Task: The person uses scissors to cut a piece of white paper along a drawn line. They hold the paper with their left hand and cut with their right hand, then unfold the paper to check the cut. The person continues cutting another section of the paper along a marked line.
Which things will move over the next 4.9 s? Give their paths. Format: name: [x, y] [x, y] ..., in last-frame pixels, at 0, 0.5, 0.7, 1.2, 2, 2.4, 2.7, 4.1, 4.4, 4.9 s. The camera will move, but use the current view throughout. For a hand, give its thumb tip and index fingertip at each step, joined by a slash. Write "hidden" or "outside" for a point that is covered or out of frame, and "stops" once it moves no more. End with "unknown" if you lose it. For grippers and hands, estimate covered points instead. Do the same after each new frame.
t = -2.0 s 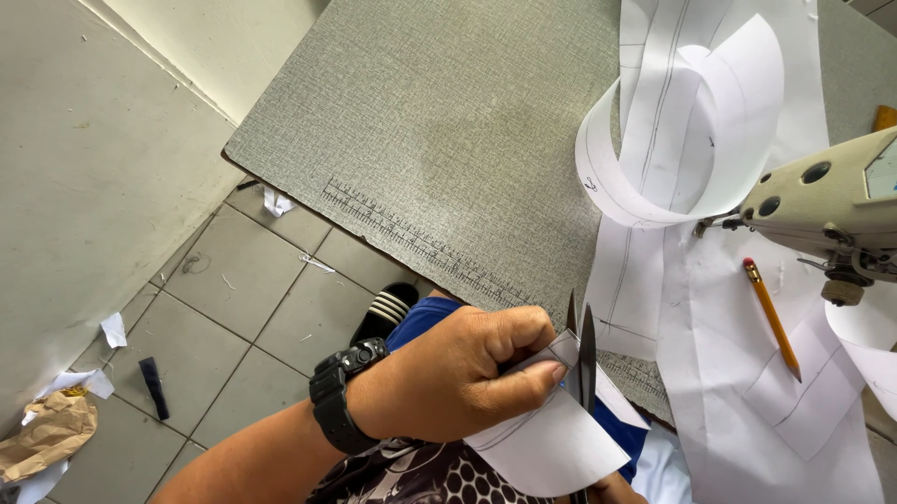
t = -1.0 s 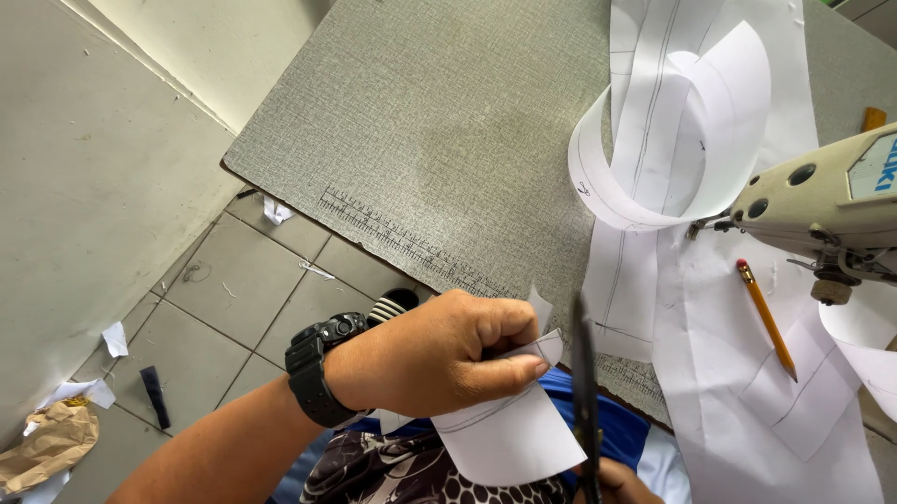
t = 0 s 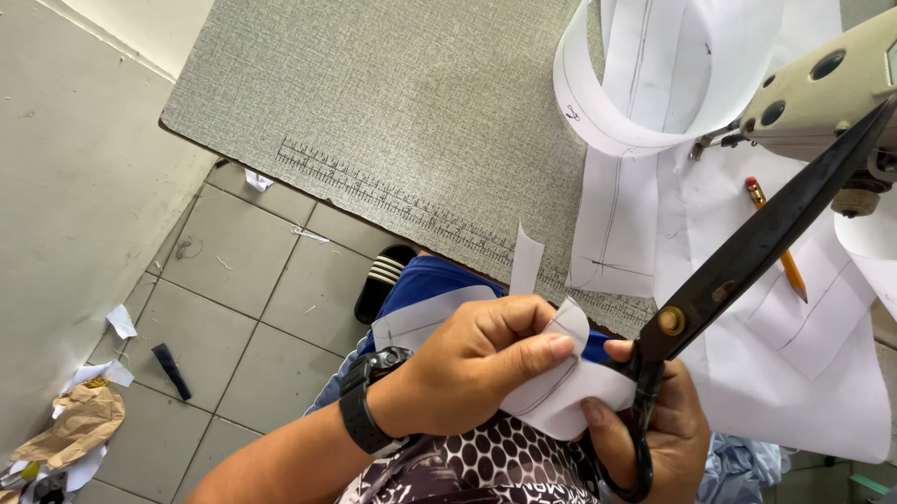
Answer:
large black scissors: [690, 304] [628, 295] [580, 309] [585, 183] [653, 209] [637, 247] [654, 246] [541, 342] [600, 316] [637, 299]
white paper pattern strip with drawn lines: [568, 395] [526, 287] [471, 252] [504, 189] [461, 188] [428, 210] [423, 220] [360, 286] [450, 418] [466, 335]
left hand: [559, 349]/[562, 365] [532, 333]/[543, 322] [453, 164]/[466, 157] [502, 368]/[506, 382] [523, 318]/[523, 343] [573, 397]/[553, 371] [591, 365]/[593, 278] [412, 171]/[420, 175] [508, 399]/[490, 386] [477, 434]/[440, 404]
right hand: [591, 413]/[618, 355] [547, 403]/[576, 341] [529, 412]/[546, 349] [541, 298]/[557, 243] [584, 322]/[614, 262] [602, 363]/[614, 293] [614, 364]/[631, 299] [513, 420]/[536, 358] [542, 415]/[572, 342] [559, 376]/[598, 328]

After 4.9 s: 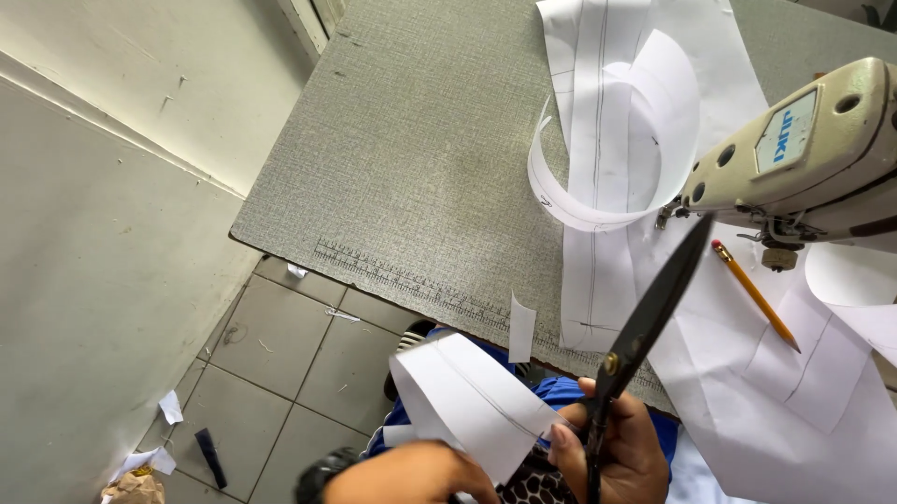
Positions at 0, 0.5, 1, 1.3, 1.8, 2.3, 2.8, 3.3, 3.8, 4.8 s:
large black scissors: [618, 358] [583, 364] [567, 436] [560, 433] [564, 428] [567, 430] [570, 430] [572, 431] stops
white paper pattern strip with drawn lines: [469, 403] [433, 358] [390, 321] [386, 320] [381, 321] [379, 321] [379, 322] [380, 323] [378, 325] [387, 328]
left hand: outside/[453, 478] [462, 384]/[476, 359] [417, 340]/[436, 297] [416, 339]/[438, 292] [412, 339]/[434, 291] [413, 343]/[432, 294] [414, 343]/[434, 294] [415, 345]/[435, 296] [412, 348]/[432, 300] [424, 358]/[449, 310]
right hand: [555, 438]/[587, 389] [535, 457]/[560, 393] outside/[564, 481] outside/[560, 476] outside/[567, 470] outside/[570, 472] outside/[569, 478] outside/[575, 478] [603, 503]/[581, 477] outside/[591, 477]

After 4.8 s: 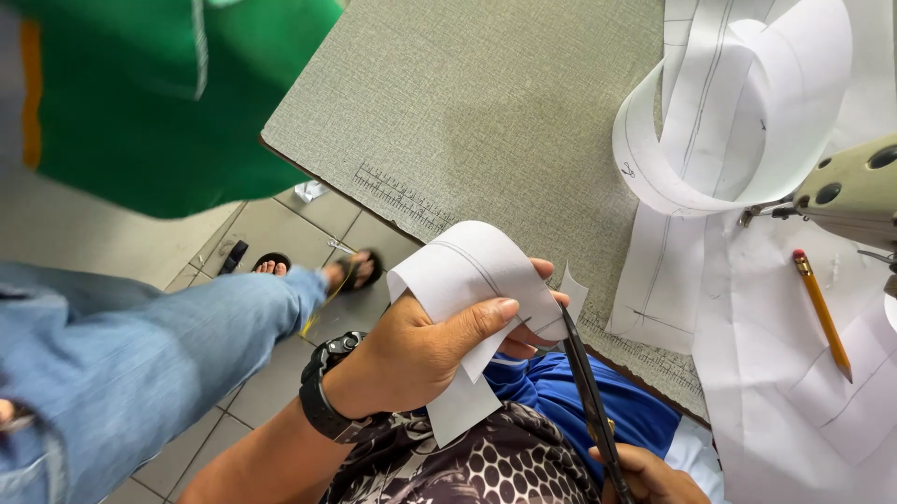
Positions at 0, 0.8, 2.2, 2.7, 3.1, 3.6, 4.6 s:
large black scissors: [591, 409] [593, 408] [643, 388] [595, 354] [548, 366] [606, 362] [604, 385]
white paper pattern strip with drawn lines: [468, 272] [471, 276] [464, 275] [505, 356] [435, 208] [567, 293] [571, 336]
left hand: [508, 314]/[540, 267] [509, 323]/[535, 281] [510, 330]/[535, 286] [538, 428]/[579, 337] [394, 202]/[412, 121] [535, 320]/[566, 305] [576, 330]/[575, 321]
right hand: [613, 484]/[595, 452] [607, 492]/[598, 453] [619, 479]/[617, 421] [554, 429]/[575, 378] [546, 425]/[567, 382] [557, 429]/[595, 376] [567, 481]/[579, 404]

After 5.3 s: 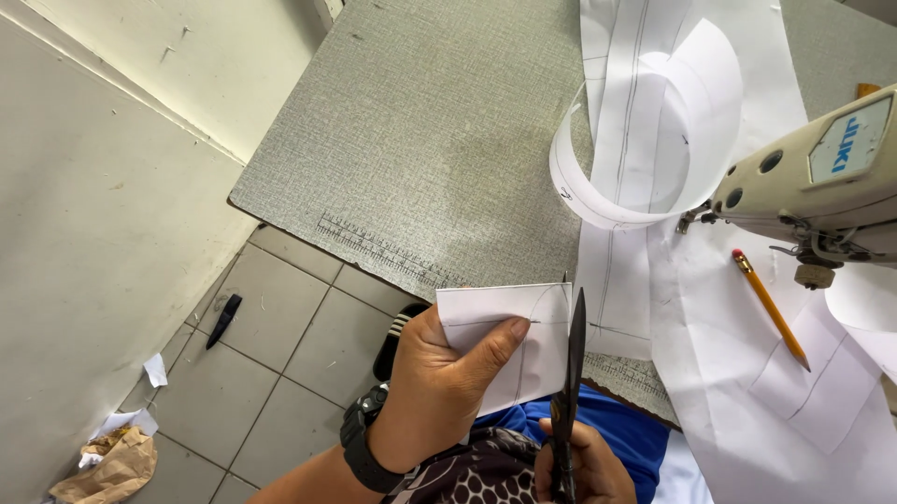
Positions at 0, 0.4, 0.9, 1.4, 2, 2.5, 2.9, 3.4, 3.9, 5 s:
large black scissors: [568, 399] [566, 399] [568, 397] [571, 400] [573, 397] [576, 397] [573, 394] [591, 386] [600, 366] [538, 404]
white paper pattern strip with drawn lines: [510, 343] [508, 344] [515, 346] [518, 349] [519, 352] [513, 350] [506, 349] [496, 343] [525, 411] [393, 295]
left hand: [516, 335]/[520, 325] [513, 335]/[516, 329] [516, 342]/[518, 329] [520, 346]/[519, 334] [522, 355]/[522, 340] [516, 351]/[517, 336] [509, 349]/[511, 340] [501, 352]/[504, 349] [551, 417]/[538, 365] [406, 332]/[422, 290]
right hand: [541, 475]/[541, 419] [531, 491]/[541, 422] [536, 495]/[547, 419] [530, 492]/[550, 417] [538, 493]/[553, 417] [542, 496]/[558, 424] [550, 486]/[557, 425] [560, 485]/[570, 417] [556, 444]/[570, 397] [535, 488]/[536, 436]

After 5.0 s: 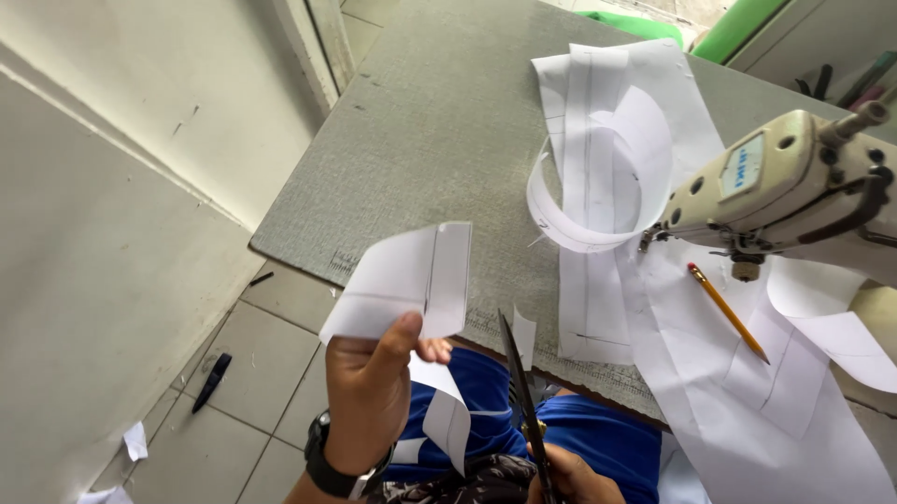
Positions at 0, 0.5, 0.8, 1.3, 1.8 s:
large black scissors: [530, 417] [539, 416] [546, 429] [544, 440] [554, 414]
white paper pattern strip with drawn lines: [399, 294] [407, 314] [426, 309] [445, 305] [457, 298]
left hand: [411, 323]/[422, 290] [465, 337]/[474, 307] [466, 334]/[479, 309] [480, 335]/[491, 314] [496, 322]/[506, 303]
right hand: [533, 499]/[530, 448] outside/[525, 450] outside/[536, 461] outside/[535, 473] outside/[540, 441]

